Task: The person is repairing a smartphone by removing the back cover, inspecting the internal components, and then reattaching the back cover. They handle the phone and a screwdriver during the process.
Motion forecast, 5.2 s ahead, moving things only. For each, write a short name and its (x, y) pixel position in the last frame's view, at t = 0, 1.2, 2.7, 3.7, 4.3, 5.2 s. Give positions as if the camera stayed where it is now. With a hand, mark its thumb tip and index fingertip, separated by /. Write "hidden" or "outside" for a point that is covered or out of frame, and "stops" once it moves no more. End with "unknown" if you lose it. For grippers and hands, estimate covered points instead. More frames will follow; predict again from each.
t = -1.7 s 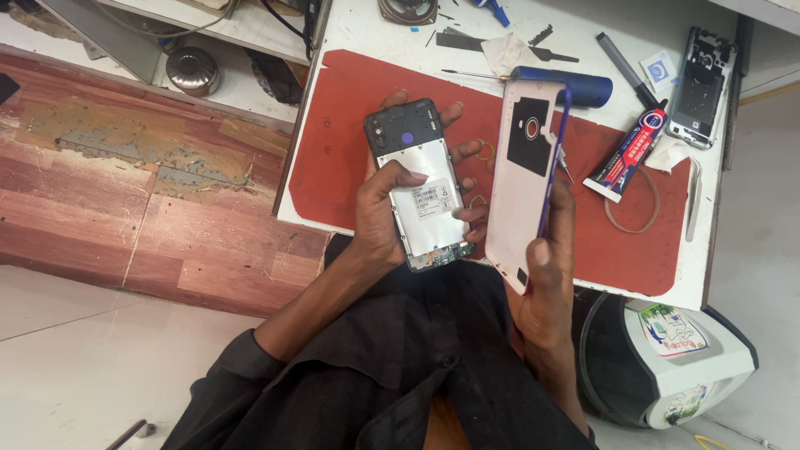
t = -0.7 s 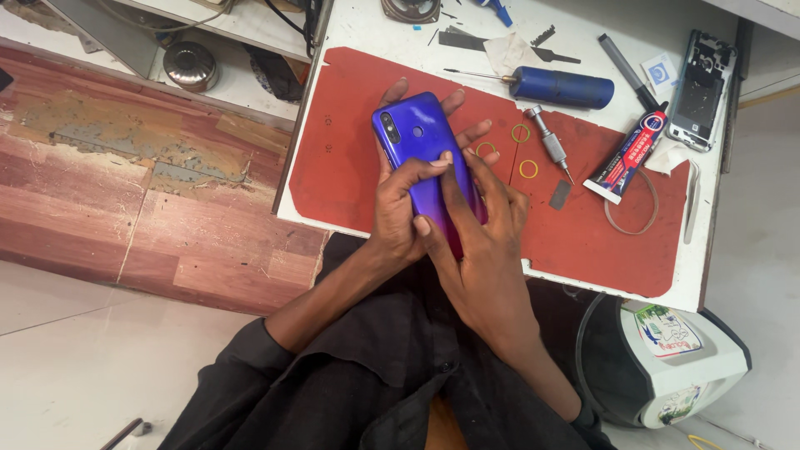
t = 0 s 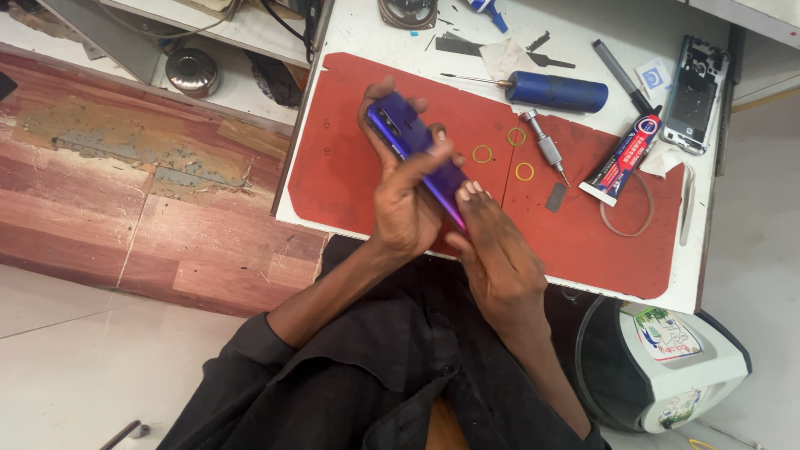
smartphone body: (419, 162) (454, 146) (465, 167) (465, 178) (471, 164) (460, 174)
blue-pink phone back cover: (421, 157) (456, 142) (468, 162) (466, 168) (472, 142) (464, 155)
left hand: (429, 149)/(385, 85) (449, 148)/(457, 129) (463, 144)/(474, 134) (446, 175)/(460, 165) (450, 161)/(459, 147) (428, 150)/(428, 124)
right hand: (450, 233)/(466, 191) (465, 173)/(480, 142) (471, 174)/(478, 157) (501, 198)/(497, 182) (495, 191)/(493, 174) (499, 200)/(500, 179)

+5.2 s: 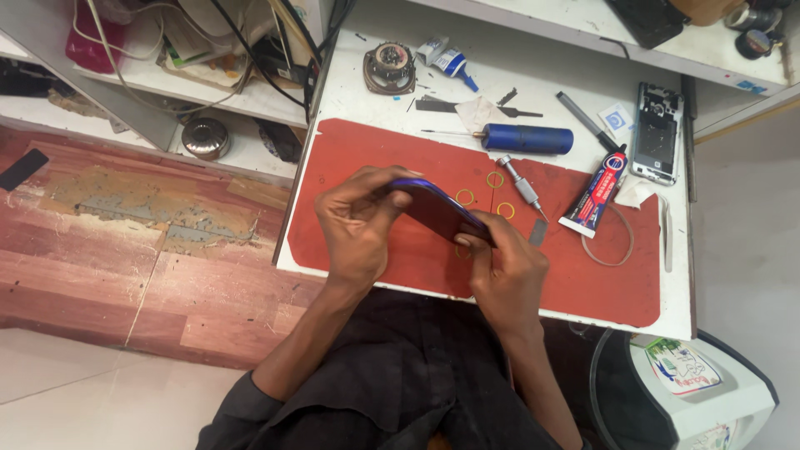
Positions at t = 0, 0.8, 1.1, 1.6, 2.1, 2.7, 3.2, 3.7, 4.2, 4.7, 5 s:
smartphone body: (435, 212) (426, 221) (429, 216) (427, 228) (460, 234) (461, 232) (470, 236) (480, 255) (510, 287) (502, 260) (508, 255)
blue-pink phone back cover: (438, 196) (430, 208) (432, 204) (431, 218) (460, 231) (461, 227) (471, 229) (481, 253) (510, 285) (502, 258) (508, 252)
left hand: (404, 193)/(401, 172) (383, 185)/(387, 172) (388, 180)/(396, 172) (399, 205)/(400, 202) (427, 226)/(447, 220) (443, 223)/(455, 220) (468, 241)/(472, 200) (458, 244)/(466, 243) (476, 276)/(493, 271) (478, 296)/(489, 287) (491, 309)/(501, 292)
right hand: (474, 234)/(472, 215) (462, 234)/(466, 218) (462, 234)/(465, 218) (460, 239)/(462, 223) (473, 241)/(467, 216) (487, 239)/(475, 223) (519, 244)/(503, 219) (502, 251)/(498, 234) (508, 279)/(516, 267) (508, 272)/(518, 247) (516, 274)/(531, 249)

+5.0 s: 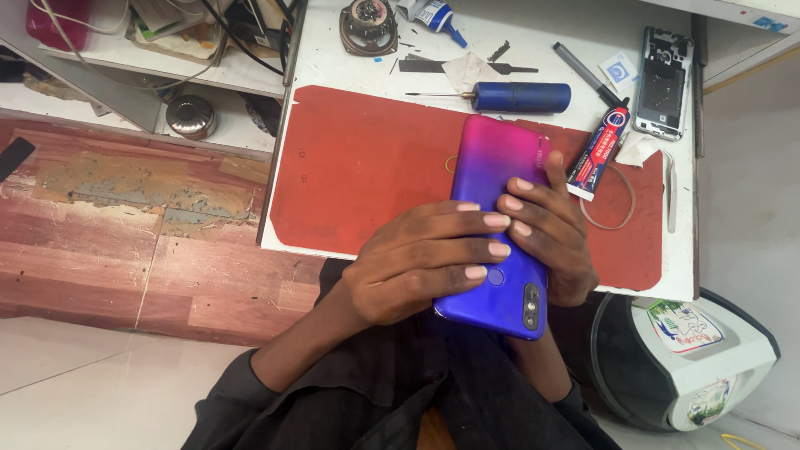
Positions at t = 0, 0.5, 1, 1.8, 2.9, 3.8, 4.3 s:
smartphone body: (496, 228) (485, 217) (481, 211) (459, 189) (473, 183) (432, 181) (436, 196)
blue-pink phone back cover: (496, 225) (485, 212) (481, 206) (459, 187) (473, 175) (432, 176) (436, 191)
left hand: (478, 285)/(486, 268) (448, 203)/(477, 198) (452, 195)/(473, 187) (476, 196)/(514, 147) (441, 186)/(447, 170) (407, 181)/(411, 143) (382, 198)/(409, 174)
right hand: (506, 248)/(522, 220) (516, 265)/(538, 215) (504, 201)/(502, 183) (513, 181)/(516, 175) (512, 165)/(507, 164) (483, 178)/(476, 164) (471, 193)/(468, 175)

